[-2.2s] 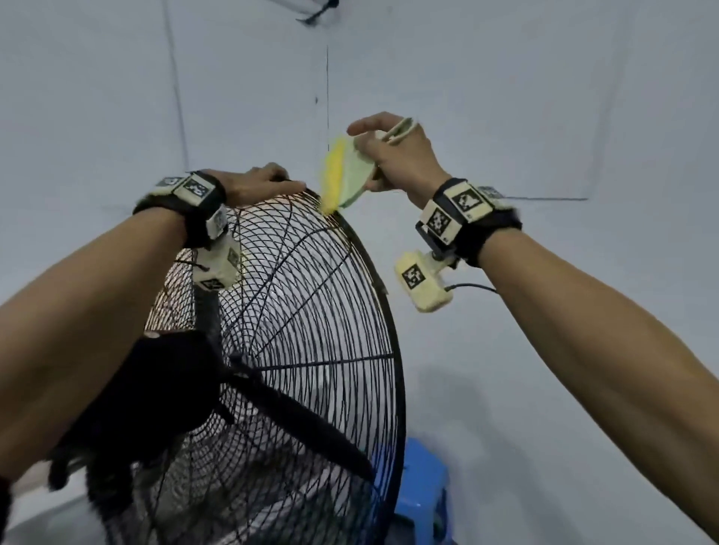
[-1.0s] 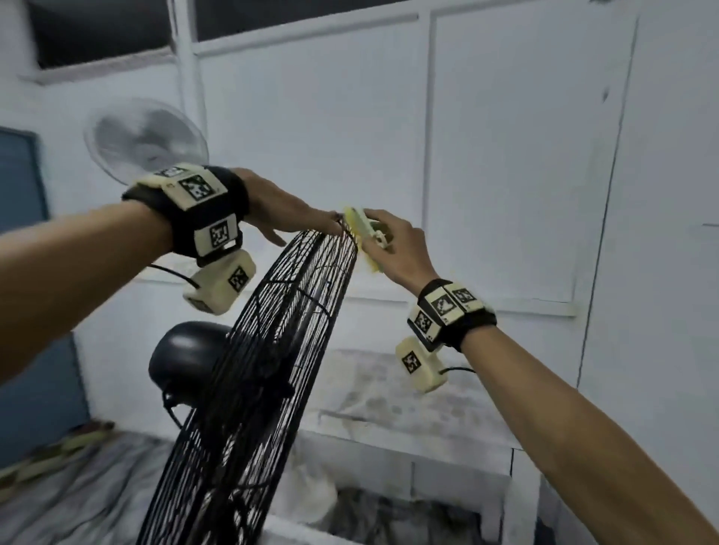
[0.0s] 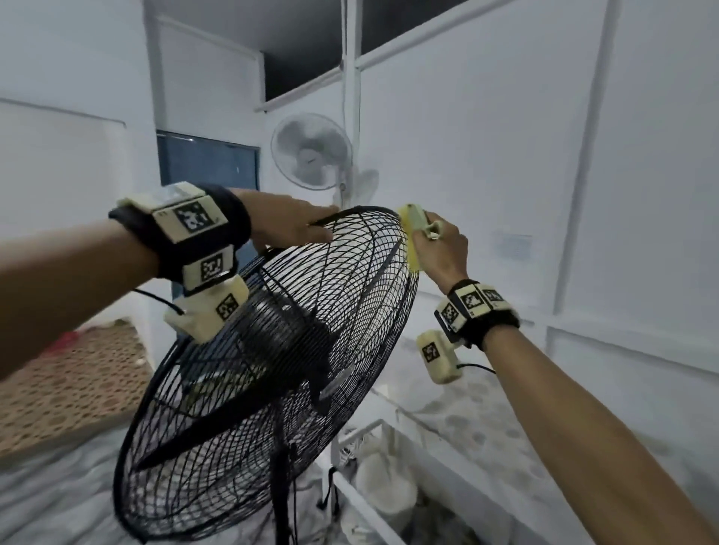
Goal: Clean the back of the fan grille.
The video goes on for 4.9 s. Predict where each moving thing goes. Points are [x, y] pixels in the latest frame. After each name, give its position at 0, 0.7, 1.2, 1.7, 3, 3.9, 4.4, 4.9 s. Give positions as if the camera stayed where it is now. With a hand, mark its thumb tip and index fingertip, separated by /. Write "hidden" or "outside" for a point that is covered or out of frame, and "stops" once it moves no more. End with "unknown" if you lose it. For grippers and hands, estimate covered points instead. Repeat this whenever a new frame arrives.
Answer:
pale green brush with yellow bristles: [415, 231] [363, 197] [379, 204] [382, 209] [365, 266] [336, 285] [358, 306] [369, 288]
left hand: [330, 232]/[334, 213] [306, 320]/[273, 240] [316, 316]/[264, 278] [313, 316]/[258, 259] [306, 316]/[250, 264] [308, 315]/[254, 261] [306, 313]/[248, 259] [309, 316]/[253, 268]
right hand: [414, 219]/[411, 225] [362, 193]/[365, 188] [384, 196]/[386, 200] [391, 210]/[391, 211] [374, 276]/[387, 261] [345, 332]/[348, 293] [369, 330]/[369, 307] [371, 315]/[375, 290]

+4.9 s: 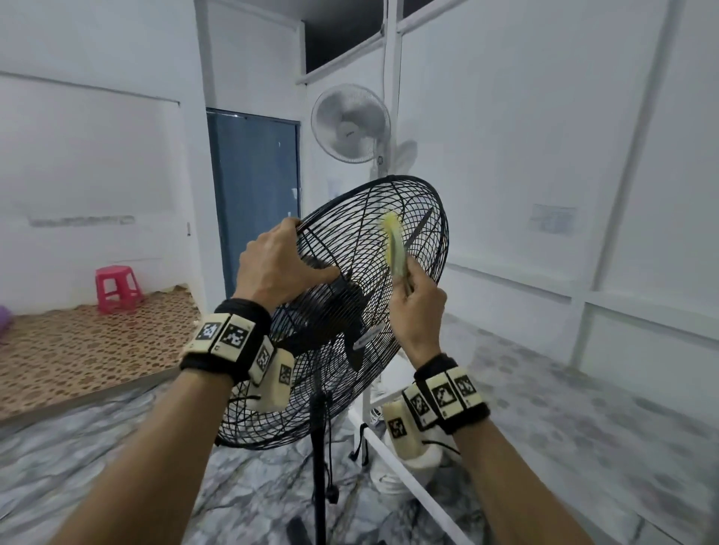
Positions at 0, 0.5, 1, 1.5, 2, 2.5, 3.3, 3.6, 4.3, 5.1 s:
pale green brush with yellow bristles: [395, 247] [387, 285] [390, 278] [368, 306] [398, 294] [368, 324] [382, 313] [371, 311] [380, 314] [383, 323]
right hand: [396, 271]/[401, 249] [403, 306]/[398, 284] [391, 294]/[393, 278] [376, 312]/[375, 301] [401, 309]/[400, 298] [375, 335]/[375, 320] [392, 324]/[393, 305] [380, 321]/[383, 303] [392, 327]/[391, 312] [390, 336]/[390, 322]

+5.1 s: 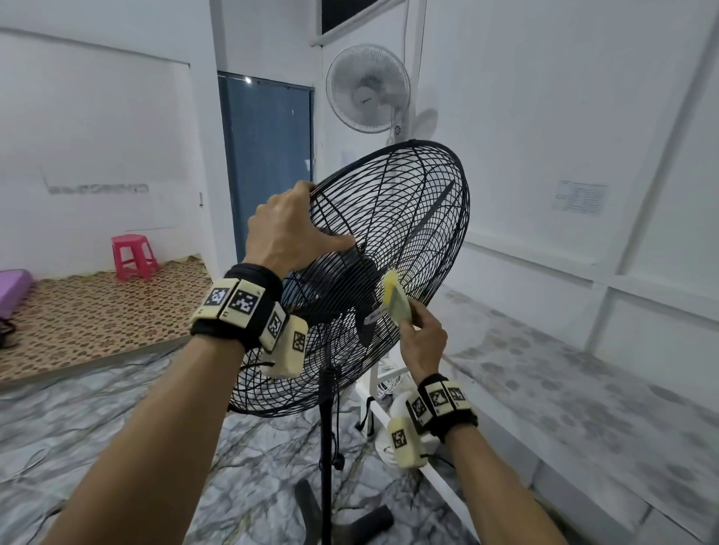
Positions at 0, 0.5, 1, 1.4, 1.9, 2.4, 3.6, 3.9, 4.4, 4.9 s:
pale green brush with yellow bristles: [397, 300] [405, 308] [389, 313] [390, 308] [375, 231] [326, 200] [357, 237] [369, 260] [363, 283] [385, 314]
black pedestal fan: [348, 282] [347, 281] [347, 280] [345, 282] [338, 290] [329, 292] [338, 288] [335, 288] [341, 282] [351, 282]
left hand: [362, 237]/[312, 193] [359, 238]/[309, 192] [357, 235]/[309, 189] [357, 235]/[308, 189] [356, 249]/[309, 192] [347, 248]/[311, 190] stops
right hand: [403, 314]/[403, 300] [410, 324]/[410, 308] [399, 329]/[397, 312] [399, 320]/[405, 304] [385, 217]/[393, 202] [340, 194]/[350, 189] [373, 271]/[377, 233] [381, 288]/[385, 256] [374, 315]/[374, 288] [395, 336]/[393, 307]

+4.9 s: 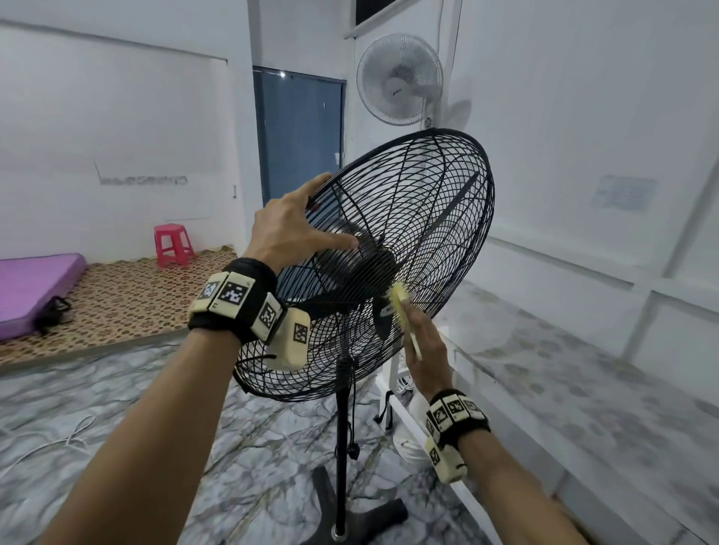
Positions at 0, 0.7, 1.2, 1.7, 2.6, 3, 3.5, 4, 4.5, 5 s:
pale green brush with yellow bristles: [401, 307] [398, 297] [394, 287] [247, 246] [246, 283] [259, 296] [321, 248] [327, 243] [303, 279] [316, 308]
black pedestal fan: [365, 272] [369, 274] [336, 281] [308, 283] [328, 268] [330, 275] [326, 281] [330, 282] [338, 280] [343, 281]
left hand: [360, 239]/[326, 171] [360, 245]/[325, 179] [328, 279]/[289, 203] [297, 313]/[274, 248] [306, 314]/[283, 252] [302, 316]/[271, 240] [301, 316]/[269, 238] [299, 316]/[268, 240] [300, 318]/[270, 238] [302, 322]/[275, 240]
right hand: [410, 329]/[409, 300] [407, 301]/[422, 275] [405, 286]/[427, 263] [259, 263]/[264, 236] [273, 296]/[254, 272] [286, 316]/[271, 298] [333, 289]/[328, 260] [341, 285]/[341, 245] [327, 320]/[313, 284] [335, 343]/[332, 312]

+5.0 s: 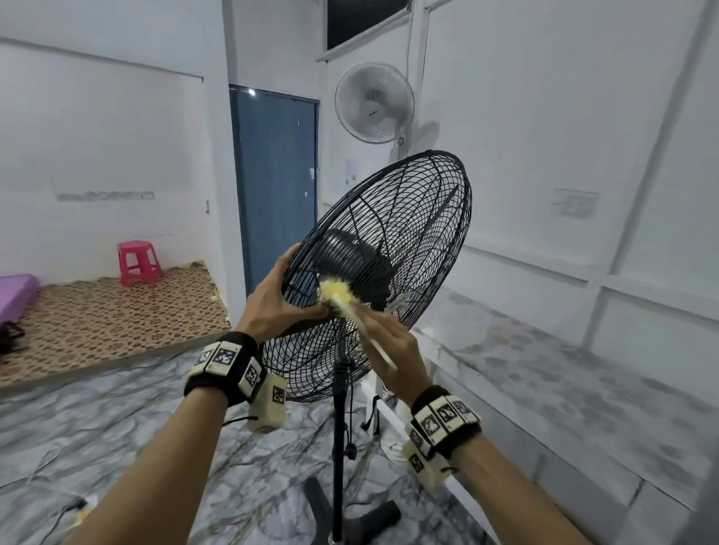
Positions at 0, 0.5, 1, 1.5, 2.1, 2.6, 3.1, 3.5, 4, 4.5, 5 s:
pale green brush with yellow bristles: [343, 301] [392, 264] [355, 307] [377, 303] [372, 308] [398, 295] [393, 290] [392, 298] [393, 311] [398, 305] [406, 310]
black pedestal fan: [364, 278] [379, 275] [380, 272] [390, 271] [393, 269] stops
left hand: [334, 313]/[300, 245] [373, 234]/[346, 193] [360, 238]/[332, 191] [374, 248]/[338, 193] [360, 242]/[332, 193] [365, 243]/[335, 193] [371, 241]/[335, 193] [371, 241]/[336, 193] [366, 242]/[330, 193] stops
right hand: [360, 331]/[358, 303] [405, 277]/[403, 277] [373, 309]/[366, 313] [397, 308]/[392, 307] [387, 310]/[381, 310] [415, 305]/[413, 304] [406, 303]/[402, 301] [405, 310]/[401, 307] [412, 318]/[409, 316] [411, 316]/[406, 315] [423, 322]/[419, 319]

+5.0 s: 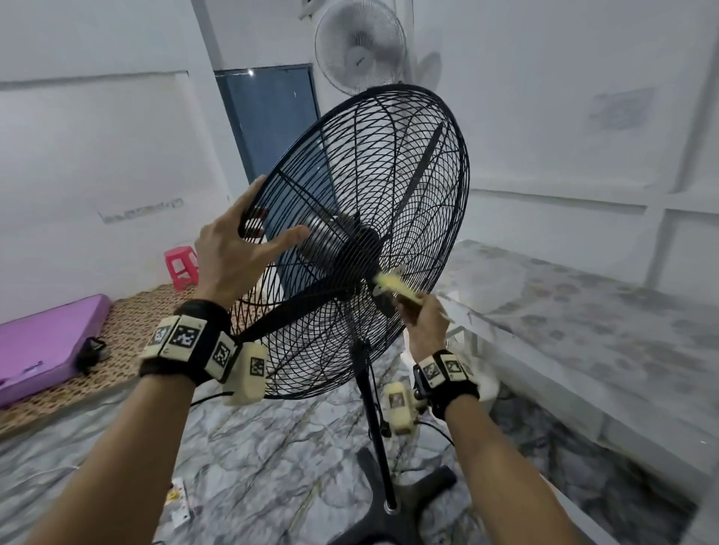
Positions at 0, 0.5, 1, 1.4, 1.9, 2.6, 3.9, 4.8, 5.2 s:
pale green brush with yellow bristles: [398, 288] [403, 283] [383, 292] [371, 297] [391, 290] [333, 306] [172, 332] [256, 329] [254, 317]
black pedestal fan: [355, 248] [356, 247] [346, 250] [335, 253] [331, 256] [325, 258] [317, 260] [315, 259] [305, 263]
left hand: [299, 226]/[258, 174] [303, 228]/[260, 175] [286, 342]/[244, 272] [277, 344]/[239, 282] [275, 347]/[235, 280] [280, 345]/[240, 282] [261, 332]/[255, 321] [284, 352]/[254, 291] [234, 329]/[254, 305]
right hand: [419, 298]/[414, 295] [415, 291]/[409, 290] [399, 295]/[393, 295] [394, 303]/[390, 301] [410, 302]/[402, 296] [358, 321]/[349, 316] [197, 368]/[154, 329] [262, 364]/[239, 322] [261, 361]/[231, 328]

